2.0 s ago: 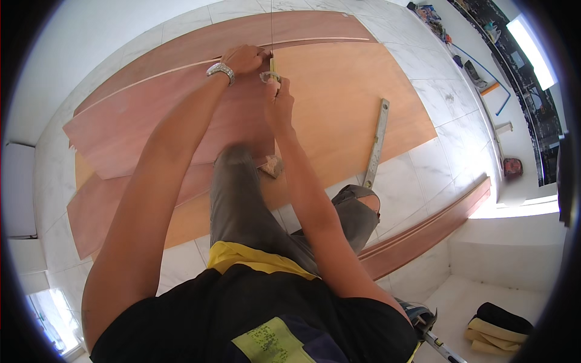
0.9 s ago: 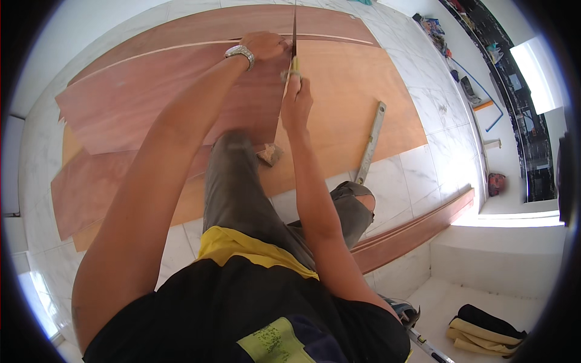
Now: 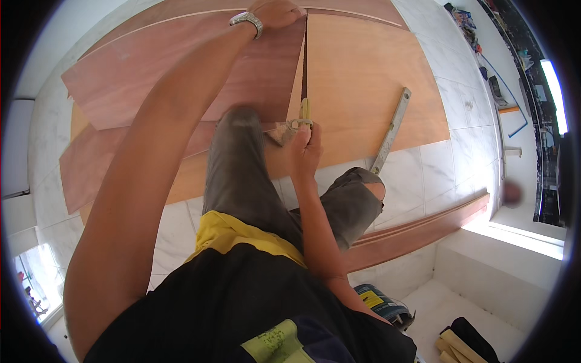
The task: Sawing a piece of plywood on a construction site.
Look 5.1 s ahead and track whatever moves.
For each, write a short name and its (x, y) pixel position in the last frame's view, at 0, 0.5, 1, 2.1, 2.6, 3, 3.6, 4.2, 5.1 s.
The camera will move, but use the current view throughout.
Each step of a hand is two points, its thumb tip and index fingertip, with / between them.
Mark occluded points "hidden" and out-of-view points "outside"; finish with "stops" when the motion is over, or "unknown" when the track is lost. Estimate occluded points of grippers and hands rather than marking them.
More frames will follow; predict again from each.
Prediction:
hand saw with yellow handle: (305, 95) (307, 42) (307, 29) (309, 26) (305, 95) (310, 24) (310, 23) (307, 67) (307, 47)
right hand: (306, 110)/(302, 107) (303, 73)/(304, 69) (303, 57)/(303, 55) (310, 50)/(306, 47) (304, 117)/(303, 110) (308, 55)/(305, 56) (312, 45)/(308, 46) (306, 88)/(302, 86) (304, 79)/(301, 77)

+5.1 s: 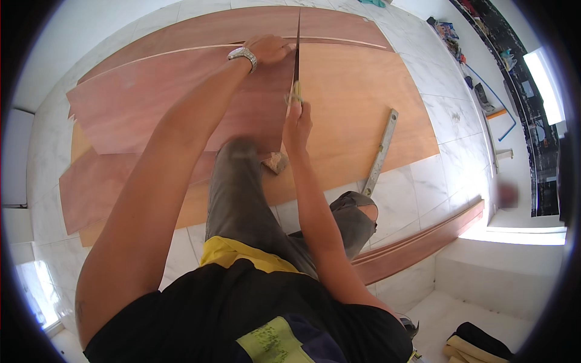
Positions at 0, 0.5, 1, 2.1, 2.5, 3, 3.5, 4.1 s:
hand saw with yellow handle: (297, 80) (298, 55) (299, 53) (306, 61) (300, 128) (315, 121) (314, 167) (310, 173)
reddish-brown plywood sheet: (178, 98) (177, 98) (177, 99) (171, 108) (179, 100) (181, 103) (196, 95) (202, 115)
left hand: (293, 47)/(283, 52) (293, 47)/(284, 50) (293, 48)/(285, 53) (307, 51)/(295, 52) (299, 46)/(292, 46) (287, 49)/(282, 49) (266, 51)/(254, 53) (254, 84)/(253, 74)
right hand: (296, 111)/(292, 109) (297, 83)/(294, 84) (299, 81)/(296, 83) (313, 82)/(307, 85) (304, 149)/(300, 151) (319, 150)/(309, 152) (321, 182)/(312, 188) (313, 192)/(306, 196)

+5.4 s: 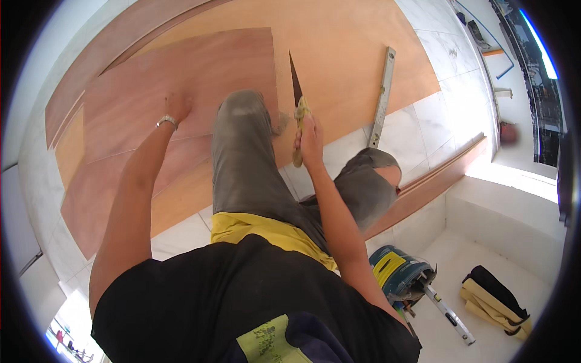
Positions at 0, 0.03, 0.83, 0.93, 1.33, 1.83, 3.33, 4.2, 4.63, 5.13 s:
hand saw with yellow handle: (300, 97) (298, 93) (280, 67) (281, 69) (281, 66) (280, 66) (275, 36) (279, 62) (274, 85) (274, 67)
reddish-brown plywood sheet: (179, 91) (180, 89) (193, 99) (194, 100) (194, 98) (195, 96) (191, 95) (189, 94) (180, 112) (180, 110)
left hand: (192, 101)/(181, 92) (191, 96)/(182, 88) (226, 35)/(217, 39) (226, 34)/(217, 39) (225, 34)/(216, 37) (230, 33)/(225, 35) (233, 33)/(227, 43) (228, 32)/(224, 34) (220, 48)/(215, 49) (208, 46)/(203, 46)
right hand: (308, 115)/(300, 122) (307, 111)/(300, 118) (286, 86)/(280, 87) (286, 87)/(281, 87) (287, 85)/(281, 86) (287, 85)/(281, 87) (280, 48)/(280, 55) (283, 78)/(283, 82) (276, 99)/(275, 103) (278, 78)/(279, 83)

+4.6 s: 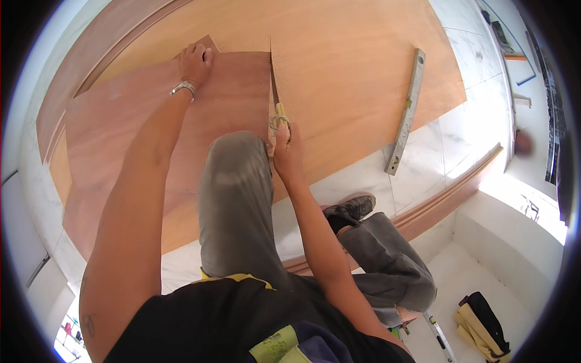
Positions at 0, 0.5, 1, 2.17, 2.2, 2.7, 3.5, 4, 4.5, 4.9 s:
hand saw with yellow handle: (278, 103) (278, 78) (265, 77) (263, 77) (269, 87) (277, 105) (249, 53) (254, 64) (265, 80) (251, 51)
reddish-brown plywood sheet: (168, 132) (168, 127) (162, 145) (163, 152) (161, 151) (161, 151) (161, 153) (159, 148) (160, 153) (160, 153)
left hand: (210, 48)/(204, 50) (195, 47)/(190, 46) (177, 67)/(173, 64) (225, 45)/(220, 42) (225, 45)/(220, 42) (227, 43)/(220, 44) (230, 44)/(226, 42) stops
right hand: (280, 124)/(279, 125) (283, 95)/(284, 99) (272, 92)/(274, 95) (276, 96)/(277, 98) (280, 105)/(280, 105) (287, 119)/(285, 122) (262, 66)/(264, 74) (263, 81)/(267, 85) (275, 98)/(279, 103) (262, 64)/(265, 70)

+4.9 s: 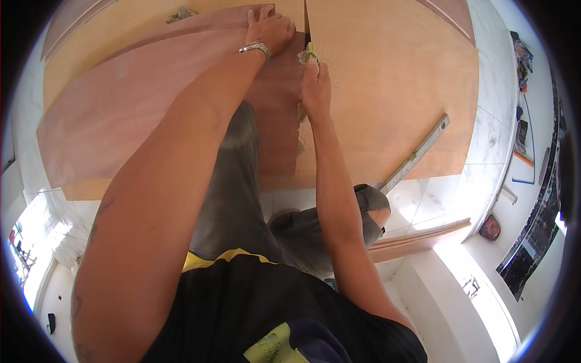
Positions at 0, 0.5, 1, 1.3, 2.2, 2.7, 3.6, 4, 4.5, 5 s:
hand saw with yellow handle: (309, 44) (309, 47) (310, 63) (310, 52) (311, 124) (311, 121) (311, 48) (310, 47) (310, 42) (310, 48)
reddish-brown plywood sheet: (166, 100) (165, 99) (167, 102) (167, 103) (166, 100) (164, 100) (176, 88) (171, 96) (165, 104) (164, 105)
right hand: (313, 62)/(310, 67) (312, 73)/(309, 77) (315, 85)/(311, 92) (314, 79)/(312, 82) (316, 141)/(311, 139) (316, 139)/(309, 138) (314, 67)/(313, 68) (310, 68)/(309, 70) (315, 62)/(308, 69) (315, 72)/(309, 80)

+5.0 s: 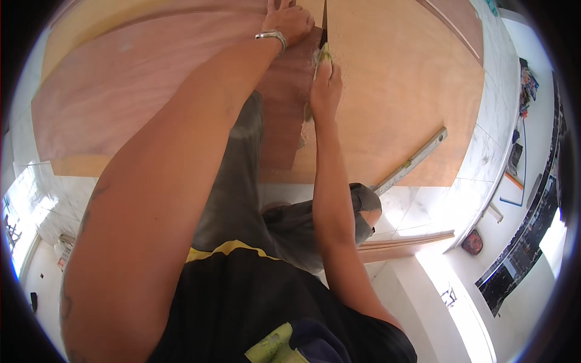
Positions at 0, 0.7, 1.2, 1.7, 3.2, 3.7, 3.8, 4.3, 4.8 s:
hand saw with yellow handle: (324, 44) (316, 135) (316, 106) (316, 123) (315, 135) (318, 84) (312, 133) (311, 125) (316, 131)
reddish-brown plywood sheet: (165, 83) (159, 81) (161, 82) (161, 81) (158, 82) (167, 77) (174, 75) (177, 74) (167, 80)
right hand: (326, 69)/(318, 75) (322, 148)/(312, 148) (317, 131)/(311, 130) (318, 150)/(310, 146) (318, 147)/(310, 144) (316, 112)/(313, 110) (312, 159)/(309, 154) (310, 154)/(308, 145) (318, 153)/(313, 144)

